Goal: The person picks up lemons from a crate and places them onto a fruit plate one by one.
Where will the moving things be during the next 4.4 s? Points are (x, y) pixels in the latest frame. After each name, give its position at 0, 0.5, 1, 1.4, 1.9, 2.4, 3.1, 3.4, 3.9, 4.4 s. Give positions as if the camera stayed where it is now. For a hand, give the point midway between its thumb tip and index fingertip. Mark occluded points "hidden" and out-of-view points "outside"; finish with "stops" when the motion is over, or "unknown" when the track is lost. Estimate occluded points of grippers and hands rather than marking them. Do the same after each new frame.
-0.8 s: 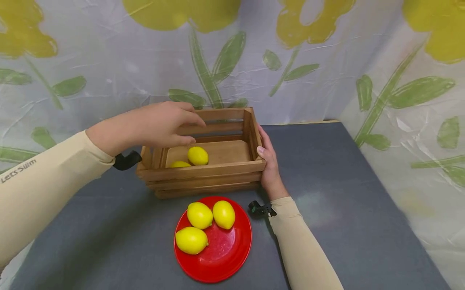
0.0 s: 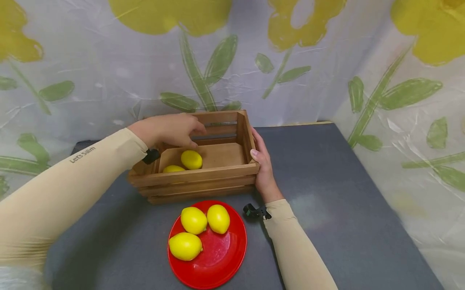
yellow lemon: (191, 160) (191, 160) (191, 160) (192, 160) (193, 160) (193, 160) (192, 160) (192, 160) (194, 153) (188, 145)
left hand: (198, 142) (197, 152) (197, 157) (198, 159) (195, 162) (194, 164) (194, 164) (193, 164) (193, 157) (188, 150)

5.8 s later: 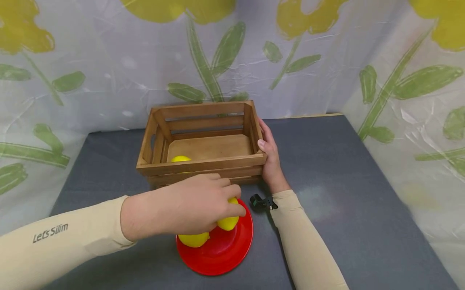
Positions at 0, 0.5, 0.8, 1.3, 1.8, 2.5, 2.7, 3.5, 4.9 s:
yellow lemon: (227, 216) (230, 238) (229, 239) (234, 240) (240, 240) (238, 235) (237, 235) stops
left hand: (224, 219) (226, 244) (224, 245) (232, 248) (236, 248) (234, 244) (235, 242) (228, 224) (195, 145)

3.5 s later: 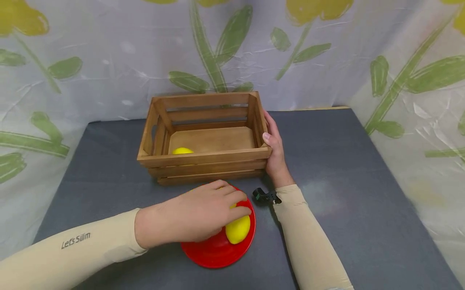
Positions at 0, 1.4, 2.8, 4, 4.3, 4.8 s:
yellow lemon: (183, 151) (183, 151) (183, 151) (192, 147) (194, 135) (193, 128)
left hand: (231, 219) (198, 138) (191, 154) (192, 150) (192, 139) (193, 133)

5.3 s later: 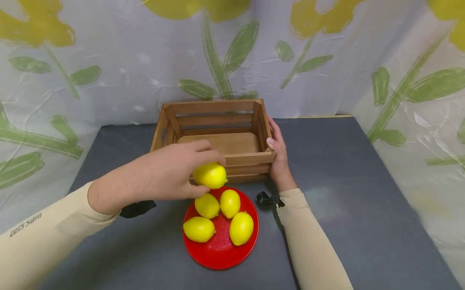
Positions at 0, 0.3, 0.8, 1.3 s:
yellow lemon: (209, 174) (213, 212) (218, 241) (220, 247)
left hand: (211, 180) (214, 216) (219, 243) (221, 249)

